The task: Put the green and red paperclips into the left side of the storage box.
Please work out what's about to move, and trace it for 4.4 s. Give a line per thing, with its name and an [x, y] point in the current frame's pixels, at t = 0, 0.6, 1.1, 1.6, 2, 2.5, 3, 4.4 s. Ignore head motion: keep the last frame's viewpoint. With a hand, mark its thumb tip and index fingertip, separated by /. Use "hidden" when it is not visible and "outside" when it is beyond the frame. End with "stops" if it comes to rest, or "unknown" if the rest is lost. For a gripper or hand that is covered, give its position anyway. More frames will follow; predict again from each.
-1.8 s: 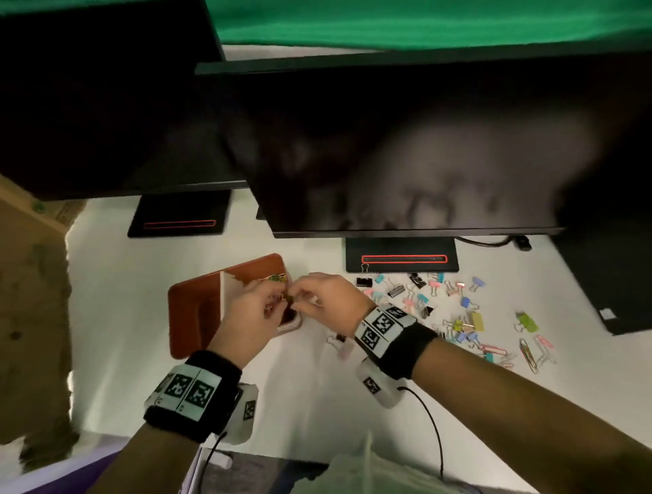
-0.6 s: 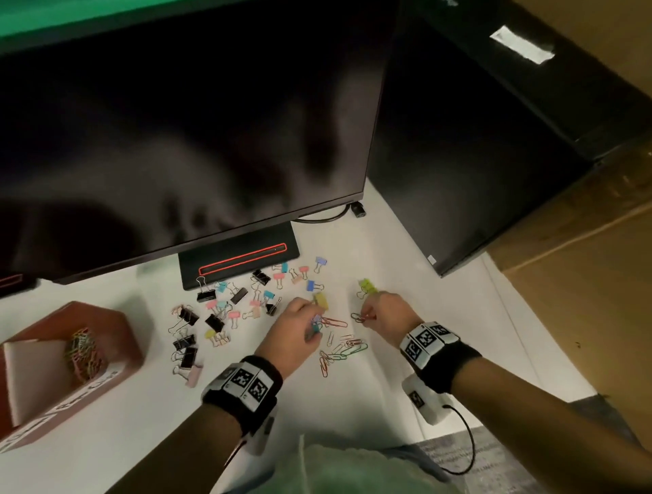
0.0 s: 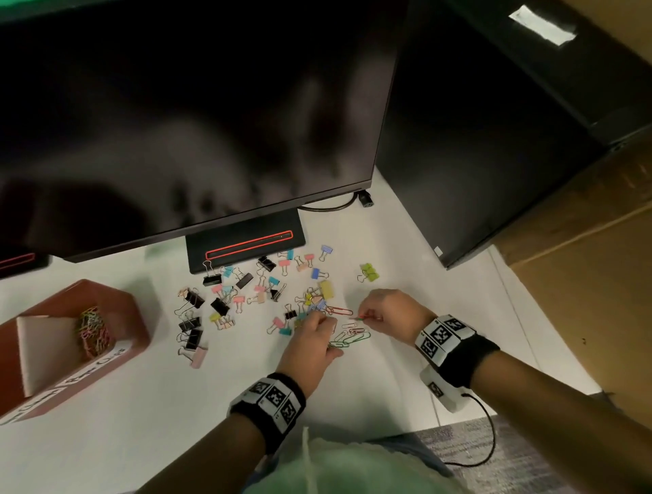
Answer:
red paperclip: [340, 311] [340, 311] [340, 311] [340, 311] [340, 310] [339, 310] [359, 302] [360, 311]
bunch of coloured paperclips: [351, 337] [337, 333] [299, 316] [56, 327] hidden hidden hidden hidden
left hand: [341, 345]/[337, 316] [320, 332]/[326, 329] [236, 318]/[241, 316] [49, 333]/[52, 330] [153, 327]/[160, 309] [320, 359]/[329, 340] [330, 340]/[331, 332] [340, 330]/[339, 330]
right hand: [365, 320]/[360, 318] [350, 330]/[347, 329] [307, 316]/[307, 314] [52, 334]/[59, 321] [188, 313]/[189, 300] [341, 318]/[342, 304] [364, 306]/[360, 294] [372, 312]/[363, 303]

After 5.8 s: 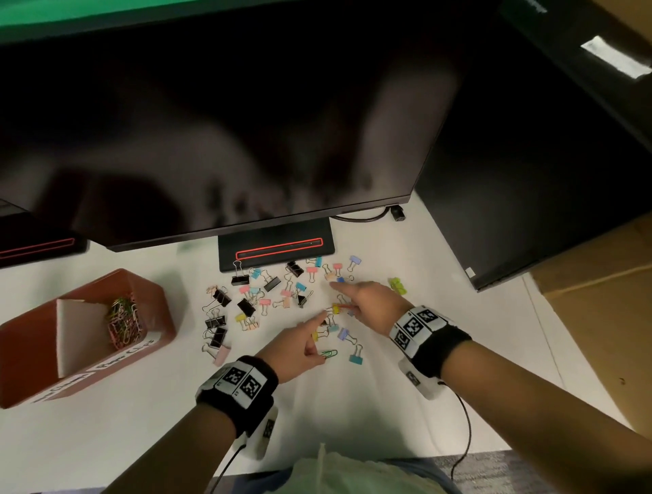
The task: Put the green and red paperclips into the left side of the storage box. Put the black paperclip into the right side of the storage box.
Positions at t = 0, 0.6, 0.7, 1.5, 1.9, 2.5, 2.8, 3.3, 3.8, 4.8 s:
green paperclip: [328, 353] [290, 344] [265, 342] [127, 321] [94, 313] hidden hidden hidden hidden hidden
red paperclip: hidden hidden [327, 285] [218, 294] hidden hidden hidden hidden hidden hidden
black binder clip: [218, 337] [218, 337] [218, 337] [218, 337] [219, 331] [221, 321] [216, 329] [168, 328] hidden hidden
black binder clip: [247, 308] [247, 308] [247, 308] [247, 308] [248, 311] [250, 316] [257, 319] [201, 310] outside hidden
left hand: [327, 357]/[327, 307] [287, 346]/[285, 298] [261, 344]/[244, 293] [115, 333]/[112, 331] [94, 316]/[92, 296] [216, 356]/[226, 327] [203, 353]/[215, 341] [152, 352]/[154, 340] outside/[1, 334] [222, 307]/[222, 286]
right hand: [350, 304]/[329, 278] [346, 293]/[325, 274] [342, 292]/[320, 277] [234, 297]/[210, 287] [99, 314]/[97, 289] [238, 327]/[236, 314] [245, 323]/[241, 320] [186, 324]/[178, 317] outside [223, 293]/[229, 284]

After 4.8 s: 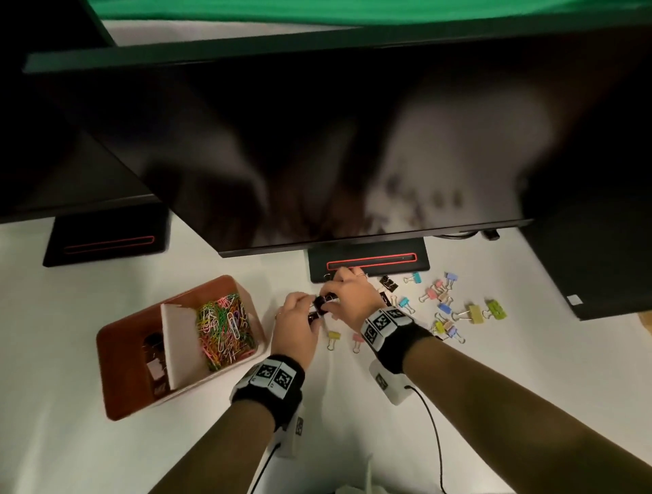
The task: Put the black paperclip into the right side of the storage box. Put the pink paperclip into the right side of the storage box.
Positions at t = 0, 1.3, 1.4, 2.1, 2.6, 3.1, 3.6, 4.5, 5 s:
black binder clip: [328, 298] [120, 361] [97, 358] hidden hidden hidden hidden hidden hidden
black binder clip: [314, 314] [121, 374] [122, 367] hidden hidden hidden hidden hidden hidden
black binder clip: [388, 283] [388, 283] [388, 283] [388, 283] [385, 292] [381, 300] [358, 308] hidden hidden
small black binder clip: hidden [412, 358] [412, 358] [412, 358] [412, 358] [412, 358] [412, 358] [412, 358] [432, 354]
left hand: [318, 319]/[315, 297] [142, 384]/[128, 362] [133, 387]/[126, 341] [340, 361]/[346, 321] [328, 345]/[338, 334] [351, 343]/[361, 318] [329, 345]/[330, 330] [105, 359]/[120, 346] [295, 338]/[302, 311]
right hand: [322, 305]/[323, 295] [134, 356]/[127, 356] [110, 356]/[101, 348] [372, 322]/[377, 279] [373, 324]/[371, 305] [372, 315]/[368, 295] [359, 312]/[352, 304] [72, 353]/[100, 321] [334, 334]/[337, 293]

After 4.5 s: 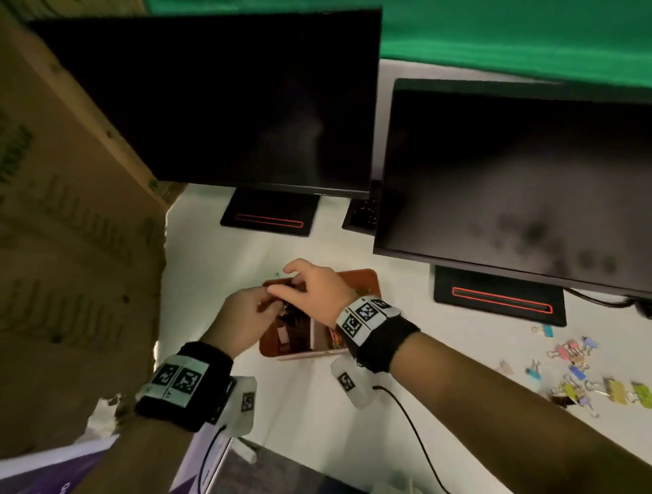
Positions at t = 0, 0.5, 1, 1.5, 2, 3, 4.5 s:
small black binder clip: [561, 400] [580, 406] [597, 411] [613, 403] [571, 372] [529, 372] hidden
small peach binder clip: [504, 367] [504, 367] [504, 367] [505, 368] [493, 363] [447, 365] hidden
left hand: [278, 304]/[287, 298] [439, 340]/[451, 318] [482, 388]/[487, 388] [503, 382]/[519, 364] [506, 373]/[510, 366] [468, 377]/[477, 366] [514, 409]/[552, 388]
right hand: [271, 288]/[282, 273] [467, 352]/[474, 315] [566, 422]/[553, 394] [574, 409]/[567, 393] [537, 374]/[524, 362] [506, 374]/[496, 369] [573, 367]/[571, 335]

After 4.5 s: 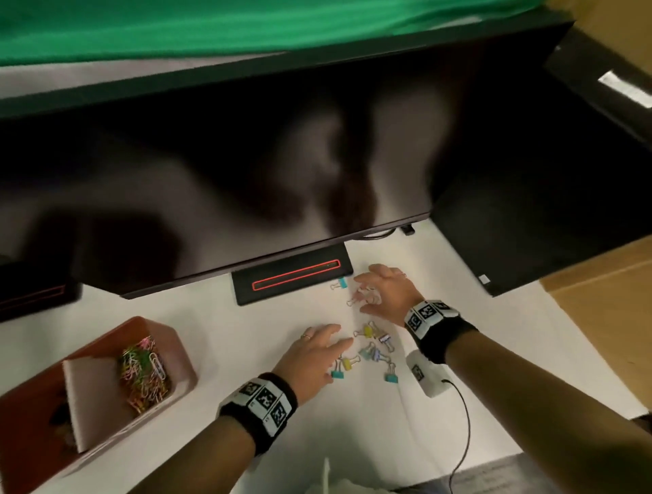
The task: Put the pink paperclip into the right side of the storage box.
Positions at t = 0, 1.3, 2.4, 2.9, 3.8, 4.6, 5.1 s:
small teal binder clip: [342, 283] [342, 283] hidden hidden [345, 324] [77, 416] hidden
left hand: [330, 372]/[352, 335] [275, 367]/[282, 358] [265, 373]/[274, 368] [262, 380]/[270, 375] [289, 368]/[293, 366] [39, 412]/[24, 418] [134, 369]/[137, 348]
right hand: [362, 308]/[357, 279] [323, 321]/[318, 315] [338, 309]/[335, 307] [338, 314]/[335, 310] [353, 331]/[344, 321] [78, 418]/[71, 409] [208, 364]/[201, 335]

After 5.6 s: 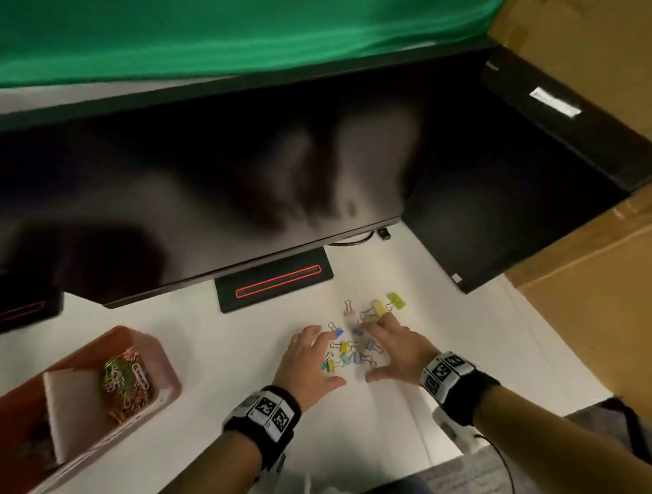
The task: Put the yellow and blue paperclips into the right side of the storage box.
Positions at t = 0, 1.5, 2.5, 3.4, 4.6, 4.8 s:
left hand: [343, 377]/[334, 335] [240, 348]/[240, 341] [198, 350]/[198, 328] [343, 348]/[343, 338] outside [8, 419]/[15, 385]
right hand: [366, 380]/[359, 327] [289, 330]/[282, 330] [260, 330]/[257, 298] [383, 320]/[370, 307] outside [46, 410]/[45, 395]

